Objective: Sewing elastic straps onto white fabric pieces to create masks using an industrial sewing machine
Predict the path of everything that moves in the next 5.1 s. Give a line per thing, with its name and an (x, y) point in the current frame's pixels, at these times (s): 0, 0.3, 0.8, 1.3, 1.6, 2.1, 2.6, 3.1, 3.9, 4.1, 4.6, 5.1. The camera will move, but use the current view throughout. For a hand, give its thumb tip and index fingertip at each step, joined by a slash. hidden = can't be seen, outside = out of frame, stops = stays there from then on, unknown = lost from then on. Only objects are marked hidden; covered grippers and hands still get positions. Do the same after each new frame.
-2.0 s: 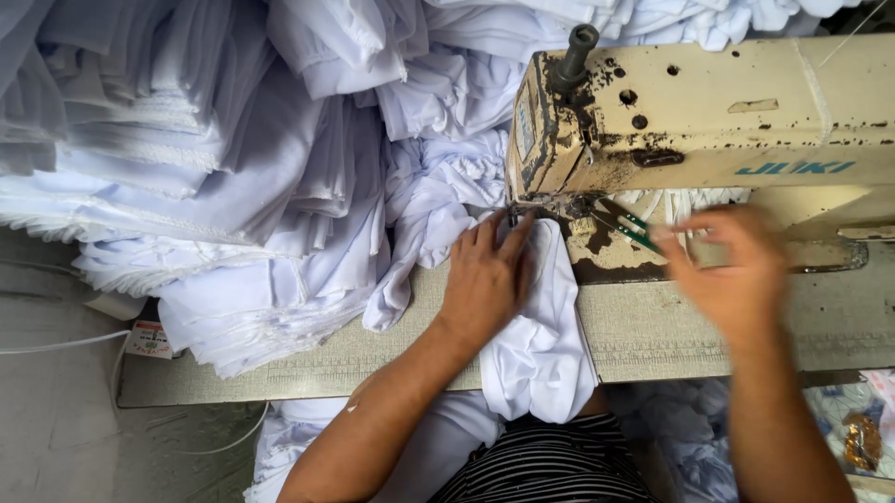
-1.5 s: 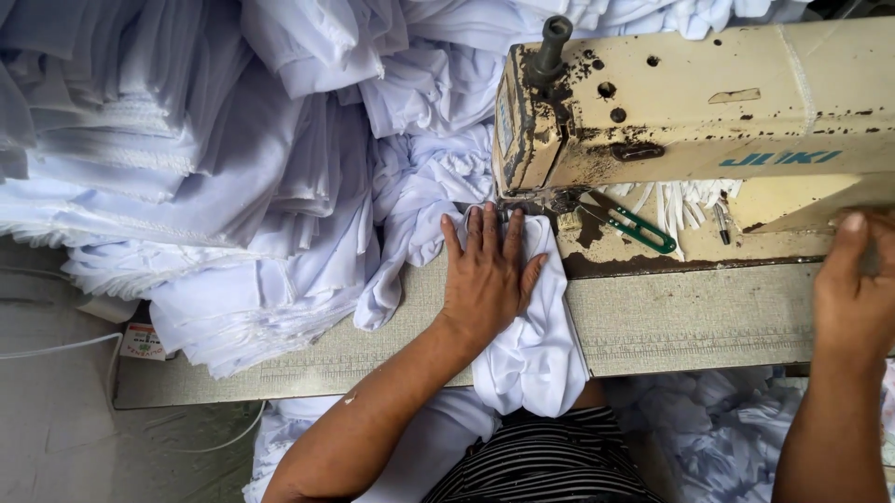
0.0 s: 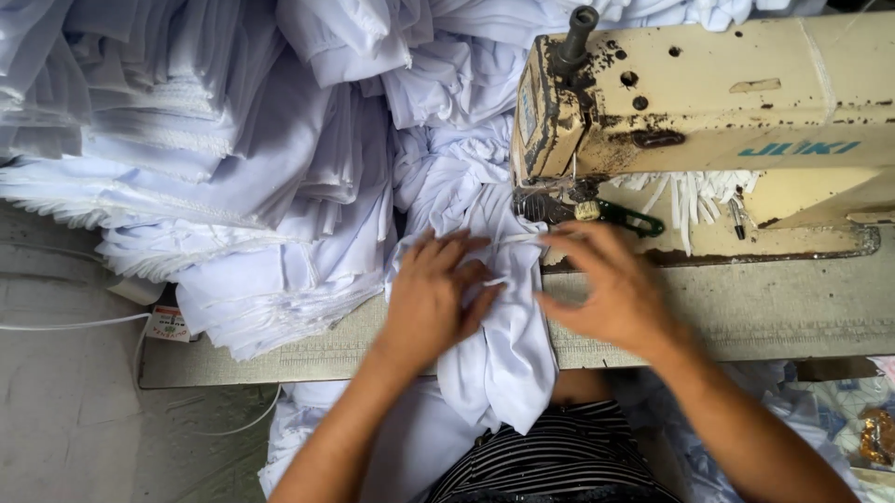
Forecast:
white fabric mask piece: (503, 307) (471, 307) (437, 321) (456, 309) (460, 277) (473, 253) (464, 238) (460, 284) (467, 253) (472, 237) (466, 257) (470, 259)
white elastic strap: (515, 240) (500, 273) hidden hidden hidden hidden hidden hidden hidden hidden hidden hidden
left hand: (502, 293)/(490, 285) (435, 351)/(437, 315) (515, 271)/(507, 261) (523, 411)/(548, 368) (517, 310)/(512, 290) (498, 251)/(511, 232) (499, 304)/(503, 282) (540, 368)/(540, 350) (514, 293)/(528, 276) (505, 266)/(519, 249) (475, 277)/(479, 253) (530, 325)/(512, 318)
right hand: (540, 292)/(545, 235) (549, 283)/(549, 282) (524, 375)/(527, 366) (550, 365)/(536, 336) (541, 371)/(527, 357) (542, 292)/(524, 289) (519, 304)/(511, 273) (558, 340)/(548, 345) (535, 348)/(522, 341) (538, 310)/(521, 306) (519, 277)/(505, 254) (554, 350)/(544, 354)

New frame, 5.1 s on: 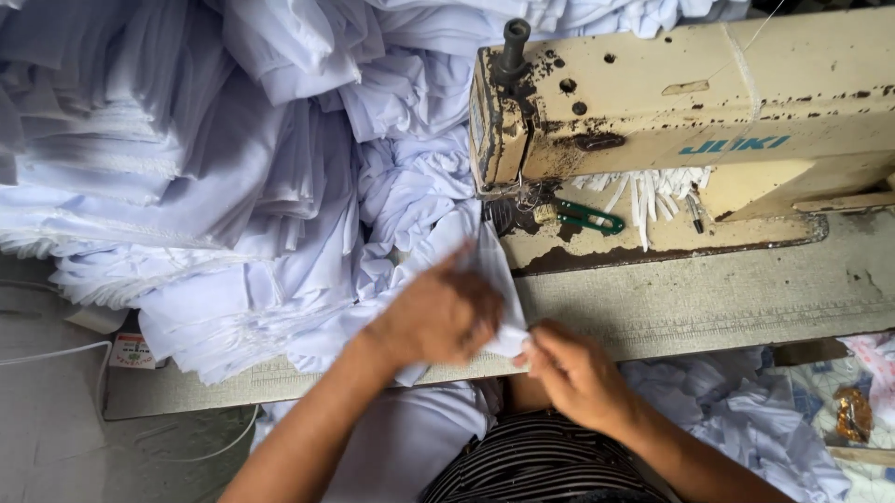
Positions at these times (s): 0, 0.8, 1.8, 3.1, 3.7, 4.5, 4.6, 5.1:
white fabric mask piece: (441, 265) (429, 303) (448, 260) (442, 243) (422, 271) (420, 246) (408, 284) (408, 284)
left hand: (502, 327)/(485, 322) (509, 378)/(520, 347) (457, 251)/(471, 234) (456, 269)/(475, 244) (490, 304)/(506, 284) (446, 288)/(448, 273) (419, 368)/(417, 352) (332, 450)/(332, 450)
right hand: (528, 351)/(520, 355) (531, 360)/(519, 314) (503, 281)/(488, 278) (494, 282)/(484, 272) (507, 352)/(497, 341) (475, 339)/(463, 289) (498, 423)/(483, 401) (478, 455)/(482, 380)

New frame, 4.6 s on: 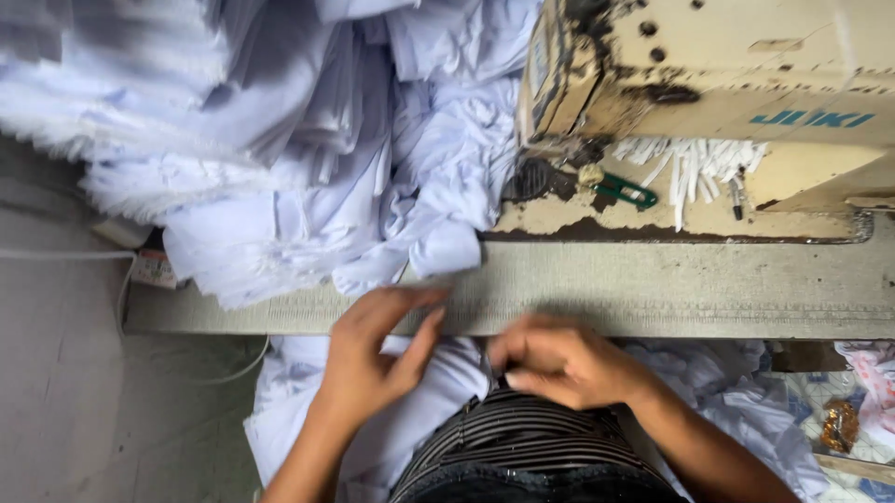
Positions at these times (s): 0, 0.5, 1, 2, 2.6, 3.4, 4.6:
white fabric mask piece: (399, 412) (402, 410) (360, 433) (435, 442) (430, 454) (456, 413) (533, 269)
left hand: (440, 312)/(440, 296) (340, 385)/(340, 385) (467, 392)/(459, 375) outside (377, 477)/(416, 401) (515, 411)/(511, 336) (495, 144)/(495, 143)
right hand: (510, 375)/(497, 353) (479, 409)/(490, 341) (482, 406)/(483, 336) (474, 442)/(453, 394) (520, 470)/(493, 451) (555, 436)/(549, 397) (687, 180)/(707, 185)

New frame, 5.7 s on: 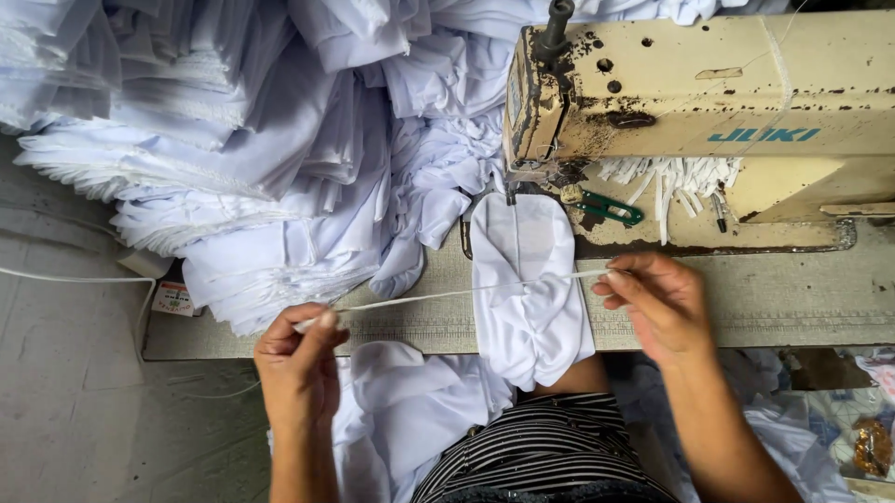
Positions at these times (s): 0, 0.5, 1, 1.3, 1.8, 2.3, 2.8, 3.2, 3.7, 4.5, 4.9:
white fabric mask piece: (527, 293) (527, 293) (527, 293) (527, 293) (527, 293) (527, 293) (522, 281) (524, 286) (531, 286) (491, 285) (491, 286)
green thread snips: (606, 207) (606, 207) (606, 207) (606, 207) (606, 207) (606, 207) (606, 207) (606, 207) (606, 207) (589, 206) (556, 193)
white elastic strap: (461, 292) (510, 350) (488, 354) (495, 330) (507, 292) (510, 278) (511, 251) (514, 246) hidden hidden hidden
left hand: (329, 320)/(325, 314) (459, 314)/(457, 277) (505, 314)/(506, 275) (506, 274)/(513, 254) (501, 218)/(503, 216) (503, 217)/(506, 212) (488, 208)/(500, 208) (495, 201)/(499, 202) (546, 237)/(523, 188) (508, 221)/(508, 210) (509, 222)/(521, 209)
right hand: (616, 284)/(616, 267) (565, 301)/(553, 292) (506, 317)/(507, 298) (526, 270)/(516, 266) (520, 218)/(519, 218) (531, 221)/(521, 219) (537, 207)/(521, 207) (551, 211)/(551, 210) (821, 220)/(810, 207) (598, 193)/(592, 194) (546, 199)/(571, 211)

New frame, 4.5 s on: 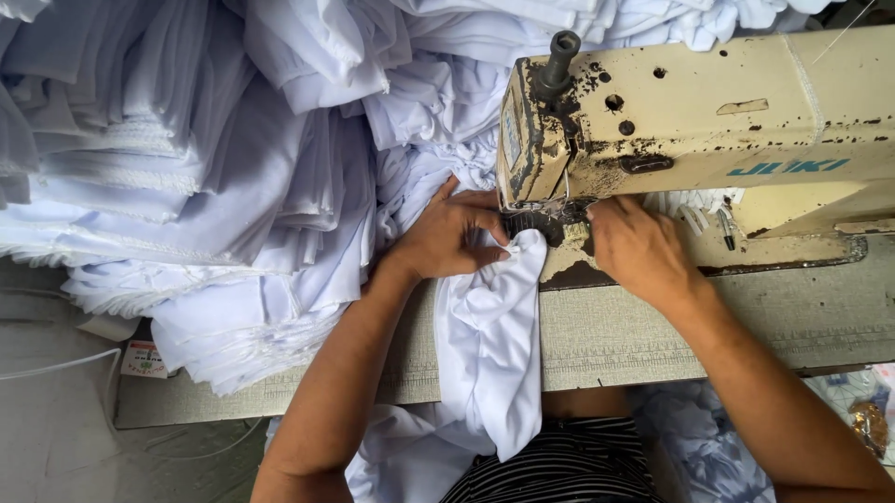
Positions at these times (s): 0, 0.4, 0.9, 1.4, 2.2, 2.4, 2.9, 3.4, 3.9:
white fabric mask piece: (492, 335) (491, 338) (505, 356) (471, 335) (447, 328) (446, 301) (463, 282) (453, 277) (461, 317)
green thread snips: (590, 235) (554, 225) (629, 244) stops
left hand: (505, 259)/(505, 247) (507, 263)/(519, 247) (509, 337)/(502, 322) (431, 338)/(457, 295) (536, 408)/(495, 402) (504, 329)/(512, 303) (485, 268)/(494, 247) (511, 351)/(520, 324) (529, 409)/(536, 382)
right hand: (599, 222)/(592, 221) (544, 232)/(572, 243) (524, 324)/(524, 276) (496, 398)/(507, 387) (539, 395)/(530, 386) (528, 395)/(516, 381) (528, 304)/(510, 301) (507, 348)/(505, 314) (544, 363)/(543, 332)

